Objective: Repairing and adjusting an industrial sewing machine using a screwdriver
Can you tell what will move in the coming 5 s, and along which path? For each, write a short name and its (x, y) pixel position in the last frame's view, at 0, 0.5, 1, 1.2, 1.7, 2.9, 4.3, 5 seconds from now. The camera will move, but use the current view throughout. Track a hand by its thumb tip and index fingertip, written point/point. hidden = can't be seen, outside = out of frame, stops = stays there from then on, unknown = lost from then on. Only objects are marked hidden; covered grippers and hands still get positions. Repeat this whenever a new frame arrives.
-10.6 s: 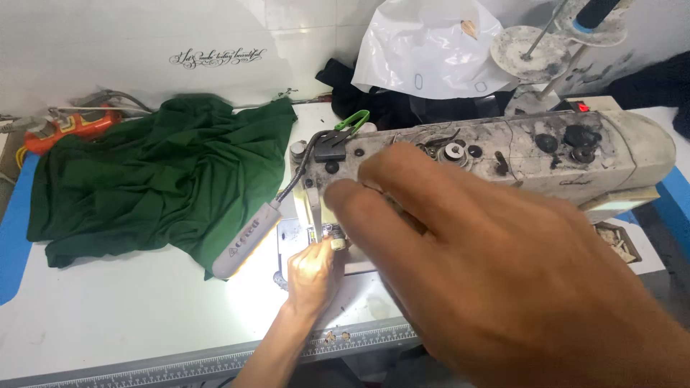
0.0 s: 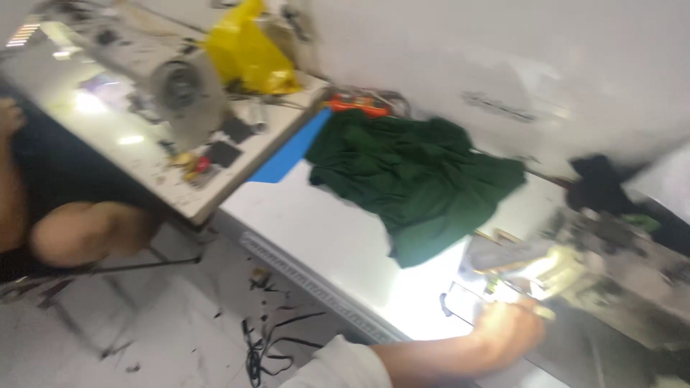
left hand: (511, 335)/(519, 343) (514, 319)/(521, 319) (494, 312)/(508, 308) (484, 326)/(481, 321) outside/(515, 386) (434, 348)/(441, 337) stops

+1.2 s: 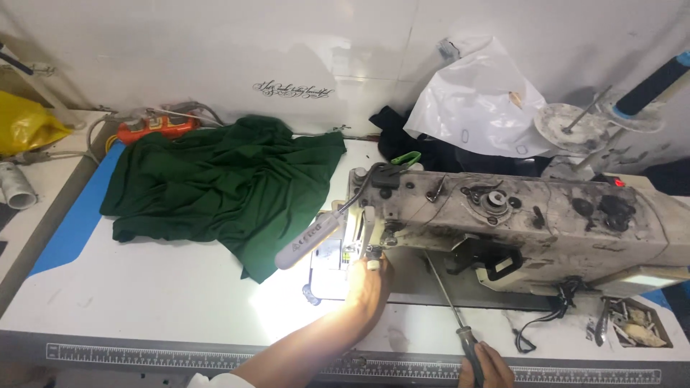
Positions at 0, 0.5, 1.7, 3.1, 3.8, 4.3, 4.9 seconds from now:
dark-handled screwdriver: (458, 321) (463, 308) stops
left hand: (368, 290)/(365, 287) (411, 336)/(396, 335) (318, 347)/(323, 332) stops
right hand: (465, 359)/(478, 346) (430, 352)/(435, 328) (365, 272)/(367, 272) (359, 276)/(359, 271) (356, 273)/(358, 268) (359, 274)/(361, 269) (358, 276)/(364, 267)

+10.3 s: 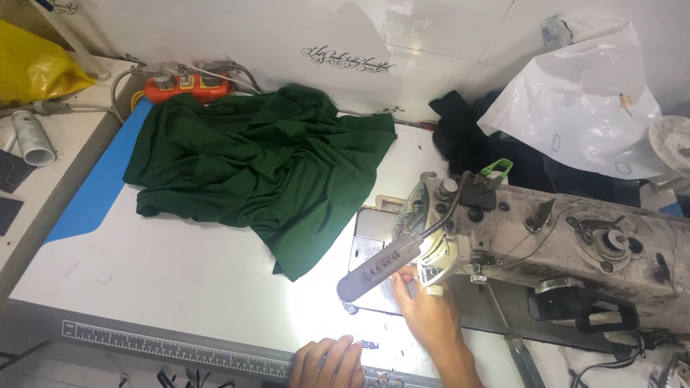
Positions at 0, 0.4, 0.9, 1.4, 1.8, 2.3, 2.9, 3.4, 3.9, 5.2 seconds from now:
right hand: (399, 279)/(403, 285) (398, 280)/(402, 286) (399, 282)/(399, 279) (400, 282)/(398, 279) (400, 281)/(397, 278) (397, 281)/(399, 277) (397, 280)/(398, 279) (399, 283)/(399, 278) (402, 277)/(404, 274) (401, 266)/(407, 271)

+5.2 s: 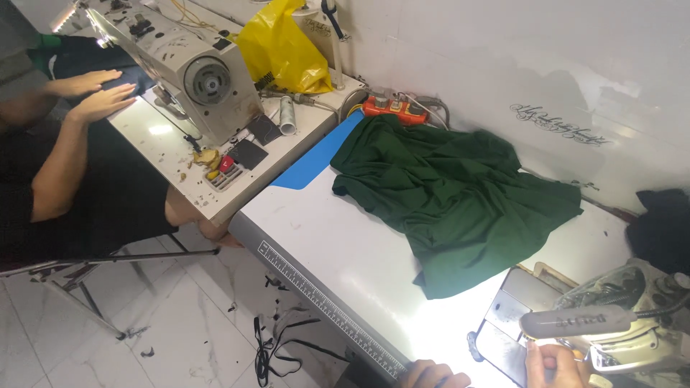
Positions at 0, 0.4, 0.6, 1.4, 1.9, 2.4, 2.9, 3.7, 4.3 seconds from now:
left hand: outside/(462, 385) outside/(463, 383) (465, 380)/(464, 381) outside outside (478, 387)/(482, 378) outside outside outside
right hand: (532, 346)/(537, 355) (534, 349)/(536, 349) (534, 349)/(537, 350) (529, 358)/(531, 350) outside unknown

